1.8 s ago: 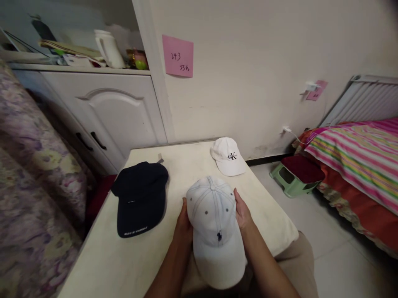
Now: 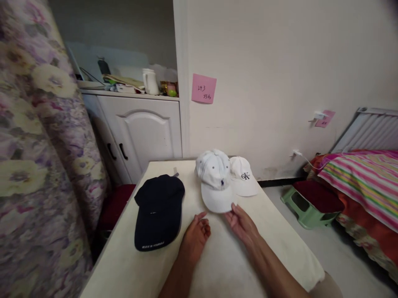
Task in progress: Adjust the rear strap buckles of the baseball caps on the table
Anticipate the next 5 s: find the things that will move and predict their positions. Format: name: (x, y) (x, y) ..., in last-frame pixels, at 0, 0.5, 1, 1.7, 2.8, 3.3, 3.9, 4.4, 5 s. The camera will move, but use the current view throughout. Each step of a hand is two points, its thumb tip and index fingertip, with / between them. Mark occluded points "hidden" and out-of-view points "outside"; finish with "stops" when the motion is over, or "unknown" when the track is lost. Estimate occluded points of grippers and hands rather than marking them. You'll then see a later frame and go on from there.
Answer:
light blue baseball cap: (216, 178) (204, 174) (206, 175) (209, 176) stops
left hand: (198, 215)/(203, 214) (201, 217)/(203, 216) (201, 217)/(203, 216) (203, 218)/(204, 217) (164, 273)/(159, 258) (156, 270)/(150, 260) (154, 271)/(145, 257) (152, 270)/(141, 256) (148, 264)/(142, 254)
right hand: (230, 204)/(232, 201) (218, 186)/(215, 186) (219, 186)/(216, 186) (217, 203)/(218, 202) (219, 214)/(220, 211) (209, 220)/(208, 216) (189, 227)/(189, 223) (187, 224)/(187, 220) (178, 223)/(181, 221)

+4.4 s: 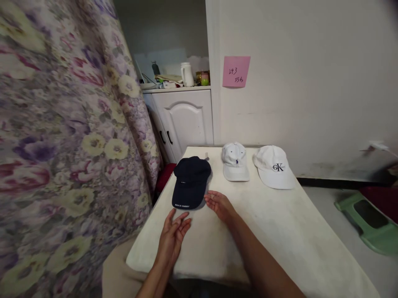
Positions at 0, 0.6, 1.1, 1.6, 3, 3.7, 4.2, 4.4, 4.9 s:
navy baseball cap: (191, 181) (189, 181) (180, 170) (206, 214) (251, 266) (250, 238) (254, 275) (252, 279) (250, 276)
left hand: (182, 219)/(176, 209) (180, 215)/(176, 208) (181, 215)/(178, 205) (178, 215)/(179, 209) (226, 233)/(226, 238) (219, 204)/(219, 202) (233, 242)/(236, 241) (238, 254)/(239, 246) (231, 258)/(228, 255)
right hand: (209, 196)/(210, 193) (201, 193)/(205, 192) (193, 179)/(195, 175) (234, 230)/(232, 222) (304, 267)/(284, 249) (313, 235)/(307, 229) (299, 291)/(288, 275) (293, 294)/(280, 278) (288, 274)/(283, 273)

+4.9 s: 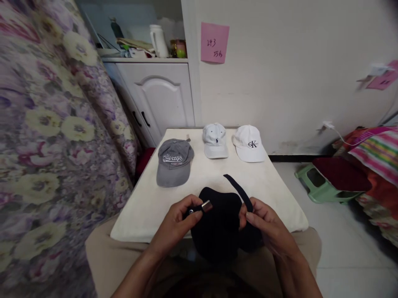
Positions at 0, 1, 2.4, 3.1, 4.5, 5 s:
left hand: (203, 211)/(202, 211) (208, 215)/(204, 216) (197, 217)/(203, 220) (201, 217)/(207, 219) (205, 219)/(207, 219) (205, 219)/(207, 219)
right hand: (245, 213)/(243, 214) (223, 206)/(224, 211) (213, 216)/(209, 222) (216, 219)/(213, 224) (213, 217)/(212, 222) (212, 219)/(213, 224)

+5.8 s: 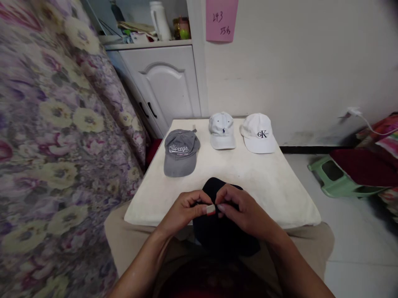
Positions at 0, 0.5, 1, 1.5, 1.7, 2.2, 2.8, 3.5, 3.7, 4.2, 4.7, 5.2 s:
left hand: (212, 208)/(211, 208) (213, 207)/(211, 207) (215, 207)/(212, 207) (218, 213)/(213, 214) (215, 213)/(211, 217) (217, 214)/(214, 219) (209, 207)/(214, 214) (218, 214)/(215, 218) (219, 217)/(215, 219) (221, 217)/(214, 221) (215, 214)/(218, 220) (222, 216)/(217, 221)
right hand: (220, 208)/(219, 209) (220, 207)/(219, 206) (221, 204)/(221, 203) (224, 215)/(225, 219) (226, 214)/(227, 218) (230, 213)/(232, 216) (227, 213)/(232, 218) (232, 213)/(227, 211) (230, 217)/(233, 223) (227, 218)/(232, 223) (227, 217)/(233, 221) (230, 217)/(233, 219)

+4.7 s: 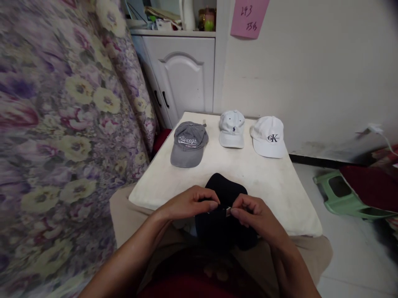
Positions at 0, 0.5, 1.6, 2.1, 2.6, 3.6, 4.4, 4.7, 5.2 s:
left hand: (219, 206)/(220, 212) (225, 209)/(219, 213) (226, 208)/(219, 213) (227, 209)/(220, 216) (221, 188)/(223, 213) (227, 210)/(220, 218) (224, 219)/(218, 224) (221, 224)/(219, 227) (223, 225)/(220, 223)
right hand: (230, 210)/(235, 216) (232, 211)/(235, 213) (230, 210)/(233, 213) (225, 213)/(228, 213) (227, 214)/(230, 214) (233, 212)/(230, 208) (237, 211)/(240, 215) (236, 219)/(238, 218) (228, 222)/(228, 213)

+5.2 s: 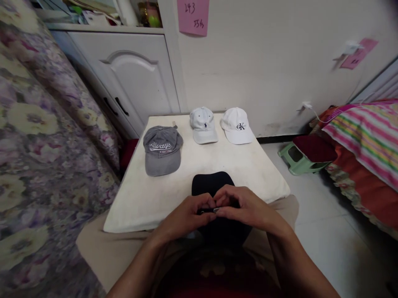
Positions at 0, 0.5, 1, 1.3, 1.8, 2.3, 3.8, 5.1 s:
left hand: (216, 216)/(212, 216) (209, 216)/(209, 210) (204, 197)/(209, 200) (203, 197)/(208, 199) (203, 196)/(208, 200) (209, 216)/(211, 202) (213, 216)/(212, 204) (216, 214)/(215, 204)
right hand: (219, 212)/(217, 204) (210, 219)/(215, 217) (215, 211)/(220, 211) (213, 211)/(214, 204) (212, 213)/(217, 210) (215, 207)/(219, 207) (216, 203)/(221, 208) (222, 204)/(217, 201)

